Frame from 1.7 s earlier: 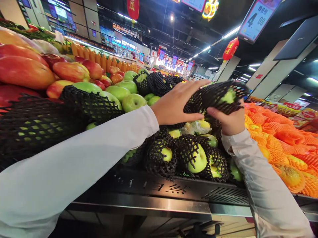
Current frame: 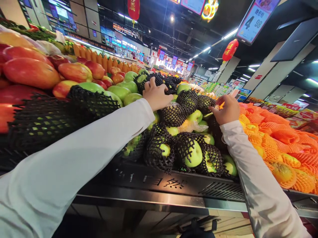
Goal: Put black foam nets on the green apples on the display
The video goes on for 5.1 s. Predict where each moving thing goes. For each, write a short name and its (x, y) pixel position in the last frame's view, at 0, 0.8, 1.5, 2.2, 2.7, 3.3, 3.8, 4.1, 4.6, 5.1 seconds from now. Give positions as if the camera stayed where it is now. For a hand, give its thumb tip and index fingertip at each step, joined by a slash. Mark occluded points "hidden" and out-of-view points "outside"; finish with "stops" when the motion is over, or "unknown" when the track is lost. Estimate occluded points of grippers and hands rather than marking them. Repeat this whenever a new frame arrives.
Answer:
green apple: (195, 116) (195, 116) (200, 115) (219, 100) (189, 124) (190, 126) stops
black foam net: (167, 84) (168, 86) (174, 82) (168, 90) (173, 92) (176, 58) (186, 90) (187, 98) (203, 95) (205, 104)
left hand: (171, 97)/(168, 92) (173, 97)/(165, 96) (170, 75)/(170, 73) (166, 89)/(161, 83) (172, 78)/(165, 84) (173, 60)/(170, 61) (193, 85)/(178, 88) (184, 78)/(180, 84) (186, 101)/(186, 95) (191, 109)/(193, 102)
right hand: (208, 109)/(215, 106) (196, 121)/(204, 119) (195, 120)/(206, 117) (210, 104)/(224, 97) (189, 133)/(189, 117) (193, 136)/(189, 119) (193, 137)/(186, 120) (194, 133)/(188, 117) (218, 101)/(216, 102) (227, 97)/(215, 97)

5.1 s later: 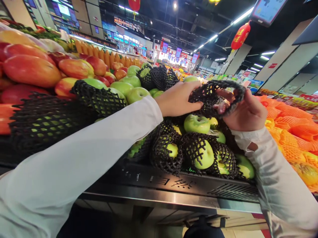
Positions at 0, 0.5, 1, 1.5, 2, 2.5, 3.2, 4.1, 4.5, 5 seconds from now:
green apple: (197, 124) (197, 124) (197, 124) (197, 124) (197, 124) (203, 125) (225, 101) (240, 97) (224, 108) (218, 111)
black foam net: (218, 98) (217, 92) (215, 109) (203, 116) (203, 122) (207, 126) (223, 104) (231, 90) (229, 96) (220, 107)
left hand: (200, 104)/(202, 95) (214, 90)/(207, 96) (213, 101)/(211, 95) (186, 111)/(193, 112) (181, 115)/(187, 117) (187, 112)/(196, 115) (209, 92)/(201, 94) (217, 104)/(205, 103) (202, 98)/(210, 74) (197, 127)/(220, 100)
right hand: (247, 88)/(229, 88) (232, 101)/(228, 97) (226, 103)/(216, 104) (206, 109)/(208, 113) (206, 106)/(197, 120) (201, 121)/(193, 121) (223, 103)/(216, 98) (242, 96)/(234, 98) (224, 105)/(215, 102) (218, 109)/(208, 108)

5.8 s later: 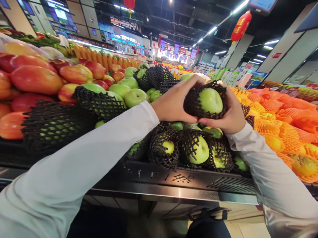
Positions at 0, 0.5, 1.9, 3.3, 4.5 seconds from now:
green apple: (209, 101) (293, 71) (220, 89) stops
black foam net: (206, 101) (288, 71) (220, 89) stops
green apple: (213, 132) (213, 132) (213, 133) (202, 111) (192, 122)
black foam net: (169, 86) hidden hidden (180, 80) (201, 100)
left hand: (199, 119)/(208, 88) (195, 97)/(198, 84) (193, 97)/(194, 91) (186, 74)/(180, 70) (192, 95)/(196, 99)
right hand: (200, 121)/(209, 89) (262, 81)/(306, 73) (208, 127)/(213, 125) (199, 119)/(207, 98) (208, 103)/(208, 97)

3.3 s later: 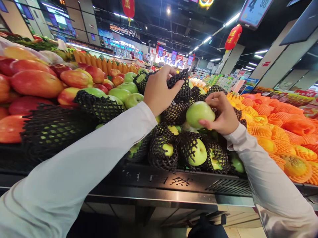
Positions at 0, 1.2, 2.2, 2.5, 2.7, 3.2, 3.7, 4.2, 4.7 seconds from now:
green apple: (200, 115) (190, 125) (190, 125) (190, 125) (190, 125) (190, 125) (190, 125) (195, 123) (205, 111)
black foam net: (179, 86) (198, 105) (203, 105) (194, 113) (193, 115) (191, 117) (191, 121) (193, 124) (204, 111)
left hand: (184, 80)/(178, 77) (190, 100)/(193, 103) (195, 87)/(194, 99) unknown
right hand: (197, 122)/(203, 103) (205, 107)/(205, 102) (217, 102)/(207, 108) (207, 108)/(204, 112) (198, 111)/(201, 114) (195, 115)/(196, 116) (196, 116)/(195, 113) (199, 123)/(191, 119) (199, 118)/(202, 111)

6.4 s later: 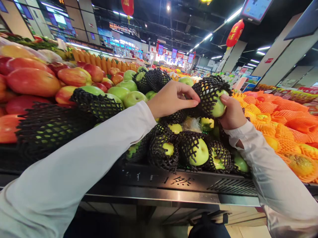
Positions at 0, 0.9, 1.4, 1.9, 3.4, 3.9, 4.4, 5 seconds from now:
green apple: (215, 102) (214, 120) (209, 125) (202, 129) hidden hidden hidden hidden
black foam net: (210, 96) (210, 118) (206, 124) (200, 128) hidden hidden hidden hidden
green apple: (207, 124) hidden hidden hidden hidden (192, 130) (195, 131) (198, 130)
black foam net: (164, 79) (164, 79) (164, 79) (164, 79) (164, 79) (164, 72) (164, 64) (167, 41)
left hand: (199, 106)/(199, 104) (181, 106)/(182, 98) (180, 118)/(174, 99) (185, 95)/(178, 88) unknown
right hand: (216, 96)/(215, 102) (207, 130)/(208, 111) (207, 136)/(205, 121) (198, 135)/(187, 125) (197, 138)/(184, 130) (200, 138)/(183, 129) (196, 144)/(186, 129) (203, 145)/(189, 126)

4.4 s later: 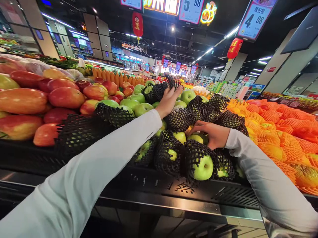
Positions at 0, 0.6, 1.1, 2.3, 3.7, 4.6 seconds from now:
green apple: (197, 139) (200, 138) (208, 125) (222, 107) (202, 138) (211, 137)
black foam net: (170, 85) (173, 71) (174, 72) (185, 99) (186, 104) (190, 109)
left hand: (181, 86)/(180, 86) (181, 84)/(181, 76) (179, 84)/(178, 77) (181, 100)/(186, 88) (182, 107)/(179, 104) (190, 109)/(184, 109)
right hand: (199, 151)/(189, 137) (205, 152)/(192, 134) (203, 130)/(208, 120) (228, 96)/(216, 103) (204, 138)/(193, 134) (212, 146)/(198, 133)

